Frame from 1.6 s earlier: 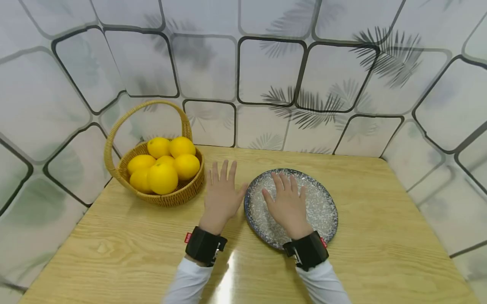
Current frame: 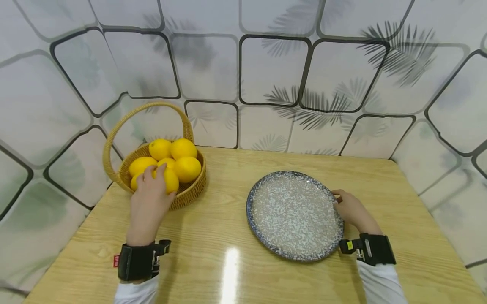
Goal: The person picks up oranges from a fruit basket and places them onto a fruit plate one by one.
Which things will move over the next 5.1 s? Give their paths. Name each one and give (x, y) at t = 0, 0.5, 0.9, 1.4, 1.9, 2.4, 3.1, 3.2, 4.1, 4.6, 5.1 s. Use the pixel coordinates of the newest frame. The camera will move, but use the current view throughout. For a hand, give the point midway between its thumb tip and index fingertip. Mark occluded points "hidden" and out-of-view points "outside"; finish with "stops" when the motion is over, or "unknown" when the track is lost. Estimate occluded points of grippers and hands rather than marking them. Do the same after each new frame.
yellow orange: (165, 181) (165, 180) (163, 178) (163, 169) (183, 162) (231, 167) (266, 177) stops
left hand: (171, 178) (168, 178) (165, 178) (164, 168) (187, 160) (234, 167) (270, 177) (269, 176) (264, 181) (259, 180) (249, 171)
right hand: (332, 197) (333, 198) (333, 197) (333, 197) (331, 198) (323, 199) stops

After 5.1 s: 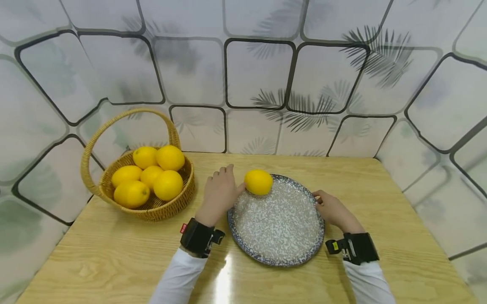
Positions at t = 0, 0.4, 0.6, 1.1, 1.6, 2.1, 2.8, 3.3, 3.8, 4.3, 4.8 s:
yellow orange: (168, 185) (168, 185) (168, 185) (168, 184) (169, 182) (170, 181) (171, 180) (173, 178) (173, 177) (182, 170) (197, 169)
left hand: (239, 175) (216, 166) (197, 165) (176, 174) (174, 174) (175, 174) (178, 172) (180, 171) (181, 171) (188, 165) (204, 166)

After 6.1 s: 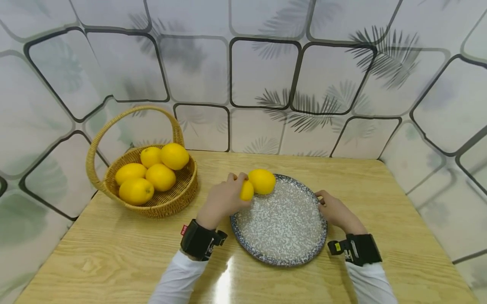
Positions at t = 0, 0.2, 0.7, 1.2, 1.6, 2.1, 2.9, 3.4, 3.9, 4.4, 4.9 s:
yellow orange: (243, 191) (245, 192) (246, 196) stops
left hand: (249, 189) (250, 191) (252, 194) (252, 193) (251, 192) (251, 191) (250, 190) (250, 188) (245, 184) (238, 177) (217, 172)

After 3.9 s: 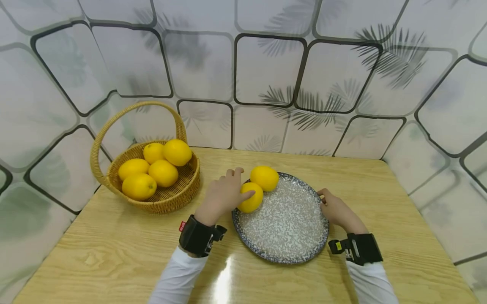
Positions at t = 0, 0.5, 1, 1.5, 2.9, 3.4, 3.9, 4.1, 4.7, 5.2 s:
yellow orange: (139, 187) (139, 187) (139, 187) (139, 187) (140, 182) (141, 182) (149, 184) (150, 185) stops
left hand: (248, 181) (241, 174) (220, 168) (185, 162) (154, 177) (155, 180) (155, 183) (156, 184) stops

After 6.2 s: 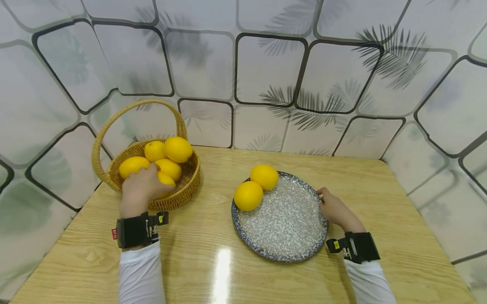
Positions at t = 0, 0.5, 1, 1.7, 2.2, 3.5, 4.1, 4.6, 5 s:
yellow orange: (161, 182) (163, 181) (167, 179) (172, 175) (175, 173) (196, 172) (210, 169) (230, 171) (244, 176)
left hand: (165, 177) (168, 176) (172, 175) (177, 171) (179, 168) (202, 167) (217, 165) (237, 166) (252, 173)

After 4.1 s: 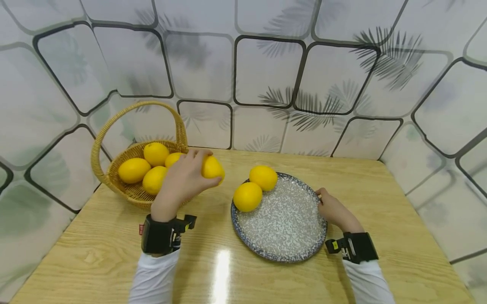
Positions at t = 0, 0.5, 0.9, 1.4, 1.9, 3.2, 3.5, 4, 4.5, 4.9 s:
yellow orange: (209, 170) (229, 171) (243, 176) (261, 184) (271, 192) (274, 204) (276, 204) stops
left hand: (216, 166) (236, 167) (251, 173) (267, 182) (277, 192) (283, 206) (283, 203) (281, 202) stops

